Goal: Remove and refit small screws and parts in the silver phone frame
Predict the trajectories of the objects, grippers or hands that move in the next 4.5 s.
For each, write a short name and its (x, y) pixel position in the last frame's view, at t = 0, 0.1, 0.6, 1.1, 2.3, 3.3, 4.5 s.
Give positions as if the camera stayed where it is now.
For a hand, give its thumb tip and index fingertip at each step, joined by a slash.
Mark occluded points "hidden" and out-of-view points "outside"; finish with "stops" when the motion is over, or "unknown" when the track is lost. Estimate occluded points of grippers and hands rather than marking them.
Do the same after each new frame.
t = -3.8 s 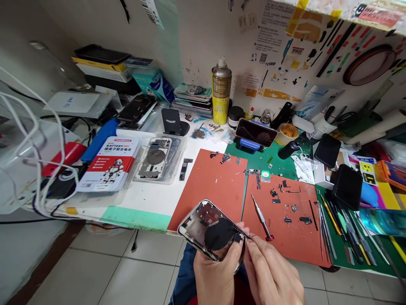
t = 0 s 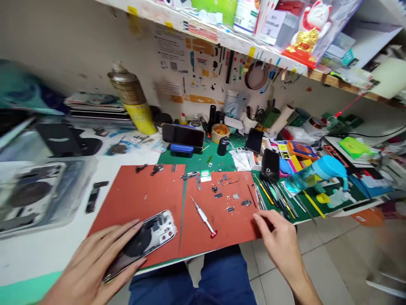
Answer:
silver phone frame: (141, 242) (138, 244) (139, 242) (135, 241) (120, 246) (119, 247) (142, 238)
silver screwdriver with red cap: (204, 218) (204, 218) (214, 209) (203, 186) (170, 228) (175, 231) hidden
left hand: (133, 258)/(140, 227) (134, 259)/(138, 228) (139, 257)/(139, 228) (136, 257)/(133, 227) (116, 257)/(114, 250) (110, 259)/(115, 261) (131, 261)/(145, 223)
right hand: (254, 215)/(251, 218) (229, 223)/(227, 220) (203, 211)/(212, 207) (181, 188)/(201, 176) (153, 228)/(175, 211) (154, 240)/(176, 218) unknown

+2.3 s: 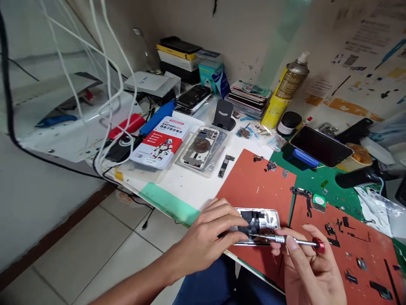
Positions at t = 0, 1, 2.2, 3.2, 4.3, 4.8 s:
silver phone frame: (251, 226) (250, 227) (257, 226) (261, 224) stops
silver screwdriver with red cap: (287, 241) (287, 246) hidden (295, 248) stops
left hand: (245, 233)/(249, 227) (243, 232)/(247, 238) (243, 240)/(265, 215) (245, 238)/(272, 225) (248, 239)/(264, 229) (250, 239)/(261, 229)
right hand: (295, 240)/(306, 231) (280, 246)/(301, 237) unknown

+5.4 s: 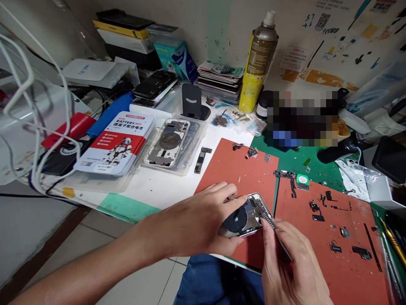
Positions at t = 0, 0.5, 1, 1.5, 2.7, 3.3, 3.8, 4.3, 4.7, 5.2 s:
silver phone frame: (244, 217) (243, 216) (244, 216) (243, 215) (243, 217) (241, 218) (239, 217) (238, 220) stops
silver screwdriver with red cap: (277, 232) (275, 231) (276, 232) (275, 230) (277, 229) (295, 232) (295, 212) (278, 235) stops
left hand: (235, 236)/(247, 218) (237, 235)/(251, 204) (235, 234)/(246, 215) (236, 235)/(250, 211) (236, 236)/(249, 211) (229, 232)/(248, 212) (234, 239)/(247, 201) (234, 221)/(240, 222) (234, 223)/(236, 228) (235, 222)/(238, 227)
right hand: (264, 224)/(273, 228) (267, 221)/(273, 229) (270, 223)/(276, 227) (267, 221)/(275, 227) (270, 224)/(275, 228) (286, 221)/(294, 225) (291, 207)/(302, 210) (279, 231)/(285, 226) (275, 231)/(283, 226) (271, 236)/(282, 229)

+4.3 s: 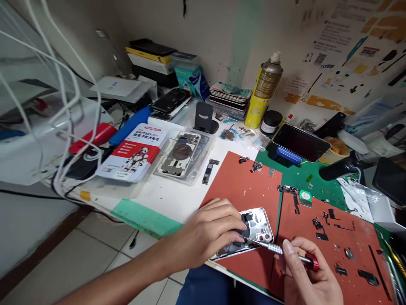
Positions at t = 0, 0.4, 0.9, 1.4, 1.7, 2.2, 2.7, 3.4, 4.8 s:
silver screwdriver with red cap: (281, 251) (278, 249) (279, 251) (298, 255) (287, 250) (287, 249) (286, 249) (284, 247) (275, 248)
left hand: (239, 234)/(246, 234) (241, 235)/(242, 241) (241, 234)/(243, 240) (242, 279)/(248, 219) (239, 260)/(249, 219) (240, 249)/(251, 218) (240, 245)/(253, 219) (238, 247)/(258, 219) (251, 249)/(251, 228)
right hand: (283, 246)/(288, 242) (279, 246)/(286, 242) (275, 251)/(286, 245) (294, 248)/(310, 257) (287, 244)/(300, 253) (284, 240)/(297, 249) (284, 241)/(295, 247) (280, 239)/(291, 247) (265, 240)/(268, 247)

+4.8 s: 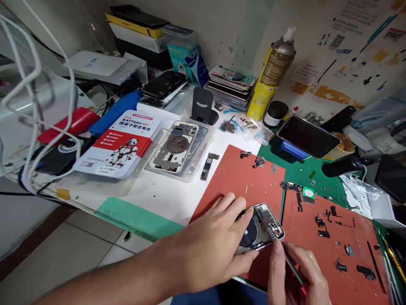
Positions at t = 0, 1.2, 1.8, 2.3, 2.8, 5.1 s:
silver phone frame: (254, 230) (254, 228) (254, 227) (254, 228) (251, 230) (244, 235)
silver screwdriver with red cap: (282, 251) (282, 248) (283, 247) (284, 246) (324, 251) hidden
left hand: (255, 251)/(255, 228) (257, 253)/(255, 224) (256, 253)/(255, 222) (258, 253)/(255, 222) (249, 249)/(254, 216) (230, 233)/(237, 242)
right hand: (271, 243)/(274, 249) (277, 242)/(281, 247) (278, 241)/(285, 244) (278, 239)/(285, 243) (318, 240)/(334, 247) unknown

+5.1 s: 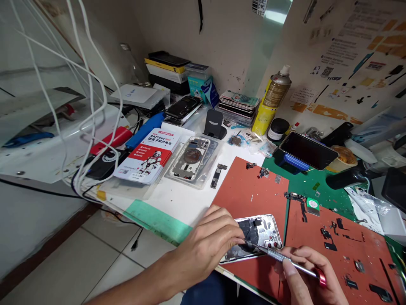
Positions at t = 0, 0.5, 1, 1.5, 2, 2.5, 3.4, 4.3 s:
silver phone frame: (250, 238) (250, 238) (252, 235) (253, 235) (255, 235) (258, 236) (261, 234) (261, 234)
silver screwdriver with red cap: hidden hidden (313, 267) (293, 260) (287, 259) (284, 258) stops
left hand: (237, 236)/(244, 244) (239, 238)/(243, 248) (250, 276)/(256, 226) (249, 257)/(256, 224) (253, 256)/(256, 225) (257, 256)/(258, 223) stops

